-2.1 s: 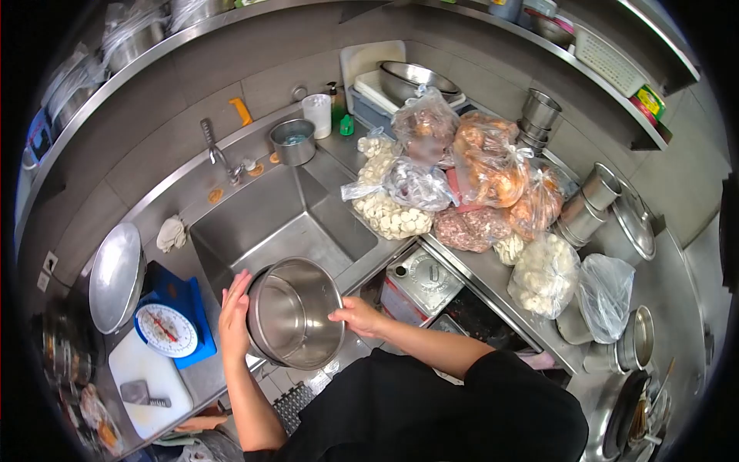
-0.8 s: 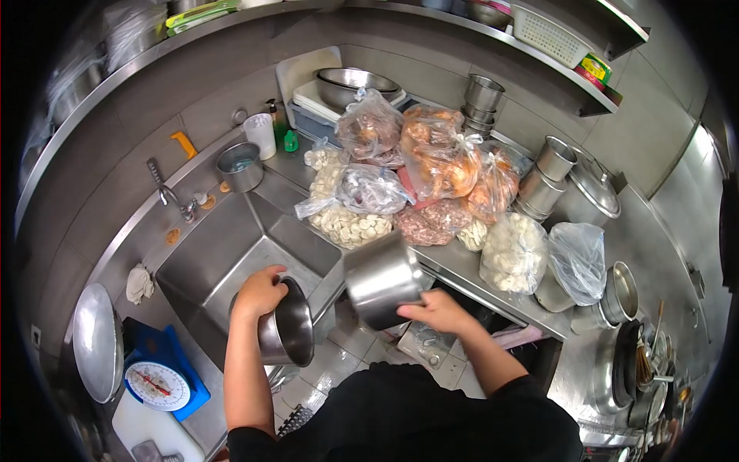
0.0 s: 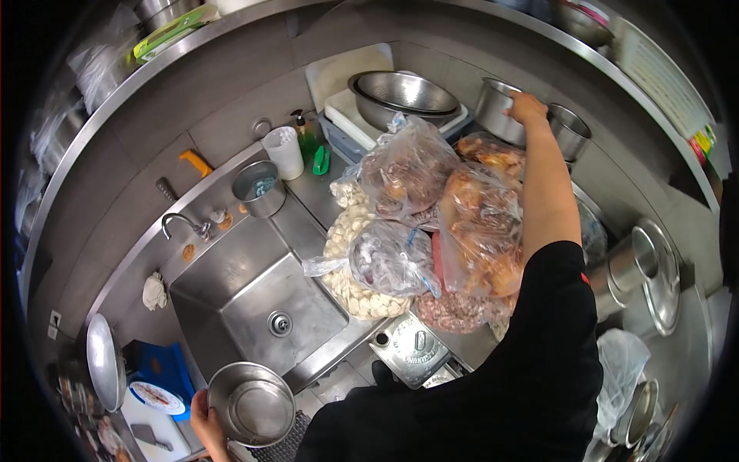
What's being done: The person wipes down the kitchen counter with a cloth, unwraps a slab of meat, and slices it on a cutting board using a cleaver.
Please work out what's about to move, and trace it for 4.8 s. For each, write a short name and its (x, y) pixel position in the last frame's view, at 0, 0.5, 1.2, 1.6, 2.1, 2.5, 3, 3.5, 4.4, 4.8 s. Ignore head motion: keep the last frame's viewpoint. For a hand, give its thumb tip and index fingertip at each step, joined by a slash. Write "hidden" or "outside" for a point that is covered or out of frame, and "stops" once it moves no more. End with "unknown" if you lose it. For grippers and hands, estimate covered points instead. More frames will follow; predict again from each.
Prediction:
steel pot: (501, 111) (489, 122) (491, 125) (491, 125) (491, 125) (491, 125) hidden hidden hidden hidden
steel pot: (252, 404) (256, 415) (242, 395) (241, 395) (230, 369) (258, 280) outside (123, 449) stops
left hand: (212, 408)/(204, 386) (218, 417)/(209, 405) (229, 434)/(233, 440) (228, 434)/(238, 441) outside outside outside outside outside outside
right hand: (507, 110)/(511, 93) (499, 89)/(502, 82) (350, 69)/(355, 60) (164, 238)/(156, 223) (232, 395)/(236, 391) (283, 310)/(268, 300) outside outside (149, 386)/(155, 376) (150, 379)/(159, 374)

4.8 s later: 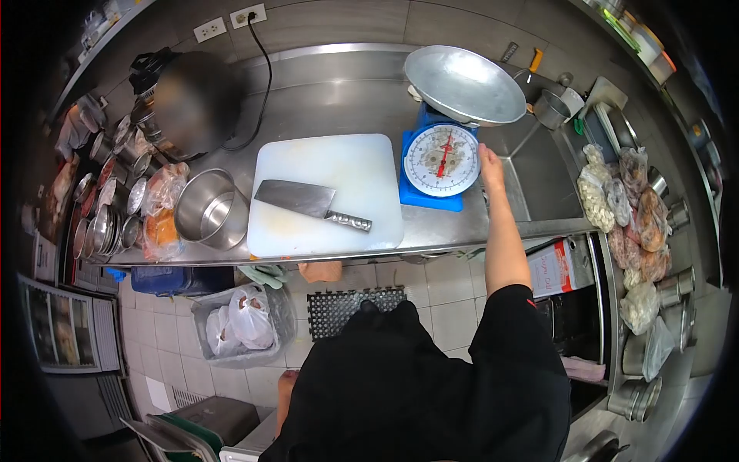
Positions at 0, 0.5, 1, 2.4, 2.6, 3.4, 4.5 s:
left hand: (296, 366)/(295, 372) (300, 369)/(301, 373) (310, 407)/(314, 410) (161, 384)/(165, 392) (149, 375)/(154, 380) (109, 342)/(113, 345) (86, 313)/(87, 312)
right hand: (482, 141)/(475, 146) (485, 155)/(486, 161) (354, 225)/(355, 219) (152, 347)/(156, 347) (139, 344)/(144, 344) (166, 332)/(171, 334) (78, 257)/(80, 256)

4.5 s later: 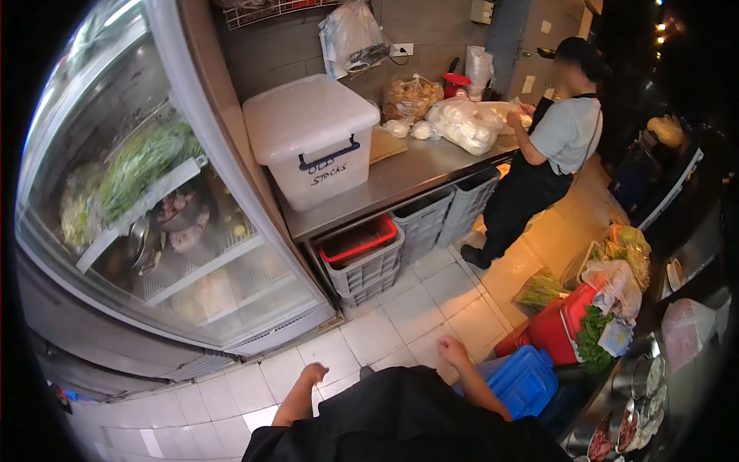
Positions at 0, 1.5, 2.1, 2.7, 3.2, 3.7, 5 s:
left hand: (325, 375)/(327, 369) (357, 266)/(359, 271) (354, 49)/(352, 55) (342, 54)/(340, 54) (339, 55)/(337, 55) stops
right hand: (438, 341)/(439, 341) (350, 68)/(349, 72) (357, 63)/(356, 67) (353, 61)/(352, 62) (357, 57)/(351, 63) (355, 58)/(350, 63) (359, 45)/(358, 44)

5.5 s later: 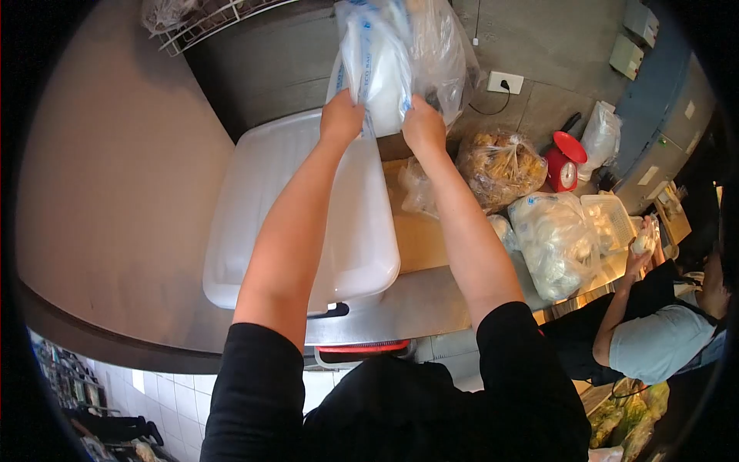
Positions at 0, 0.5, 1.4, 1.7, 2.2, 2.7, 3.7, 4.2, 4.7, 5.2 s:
thin plastic bags with blue print: (398, 75) (416, 177) (237, 420) outside outside outside hidden hidden hidden hidden
left hand: (362, 101)/(356, 95) (359, 119)/(339, 111) outside outside outside outside unknown
right hand: (412, 108)/(410, 107) (426, 218)/(419, 208) (263, 452)/(267, 451) outside outside outside unknown

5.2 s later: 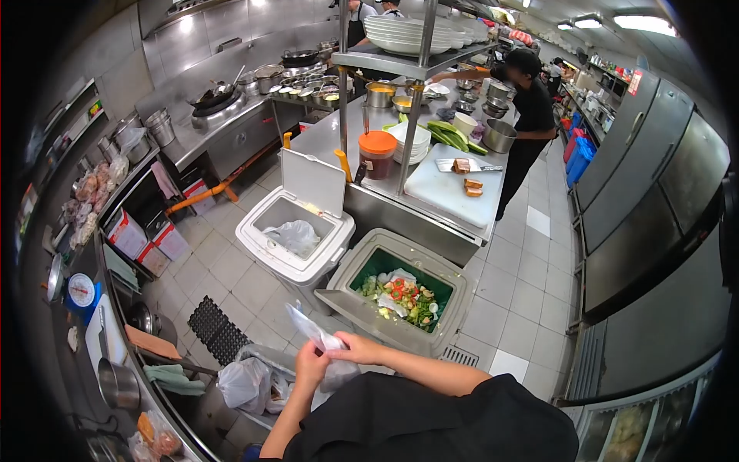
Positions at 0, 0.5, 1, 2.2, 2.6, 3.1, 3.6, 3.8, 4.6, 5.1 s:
thin plastic bags with blue print: (320, 335) (292, 352) (199, 386) (129, 317) (99, 304) (64, 298) (54, 307) hidden hidden hidden
left hand: (329, 346)/(327, 342) (270, 369)/(276, 371) (201, 434)/(193, 436) (133, 316)/(133, 318) (108, 307)/(103, 309) (70, 304)/(62, 315) (54, 313)/(52, 314) unknown
right hand: (329, 350)/(330, 344) (328, 337)/(323, 332) (257, 291)/(255, 286) (130, 280)/(132, 283) (120, 289)/(119, 293) (68, 268)/(67, 276) (61, 300)/(56, 308) (44, 268)/(40, 274) (148, 275)/(150, 275) (140, 278)/(143, 279)

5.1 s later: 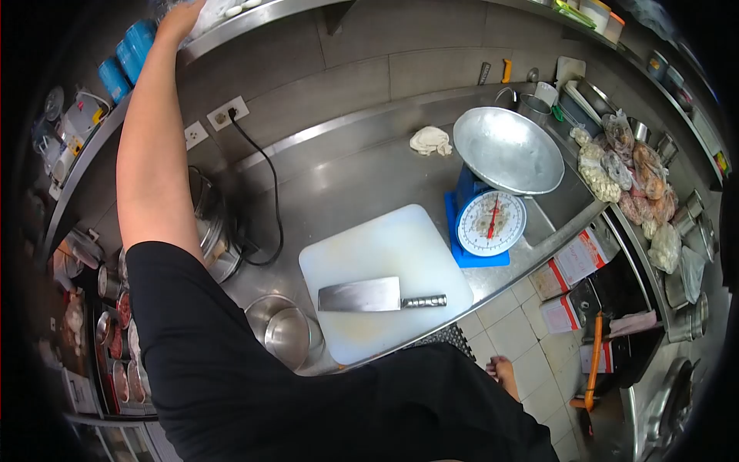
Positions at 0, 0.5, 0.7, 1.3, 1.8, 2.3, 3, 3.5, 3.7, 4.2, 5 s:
steel cleaver: (372, 296) (372, 296) (372, 296) (372, 296) (372, 296) (372, 296) (372, 296) (365, 293) (369, 288) (358, 402) (367, 390)
left hand: outside/(184, 10) (158, 23)/(147, 14) (141, 39)/(134, 30) (301, 321)/(285, 307) (326, 354)/(302, 346) (352, 387)/(353, 387) (375, 454)/(378, 456) (363, 453)/(365, 455) (333, 454)/(336, 455) (309, 419)/(310, 417) (316, 422)/(320, 423)
right hand: (493, 354)/(490, 356) (486, 369)/(484, 371) (492, 346)/(489, 347) (494, 333)/(493, 335) (486, 315)/(486, 317) (488, 361)/(488, 358) (435, 354)/(437, 354) (406, 315)/(397, 306) (403, 310)/(402, 301) (386, 410)/(382, 406) (380, 397)/(392, 393)

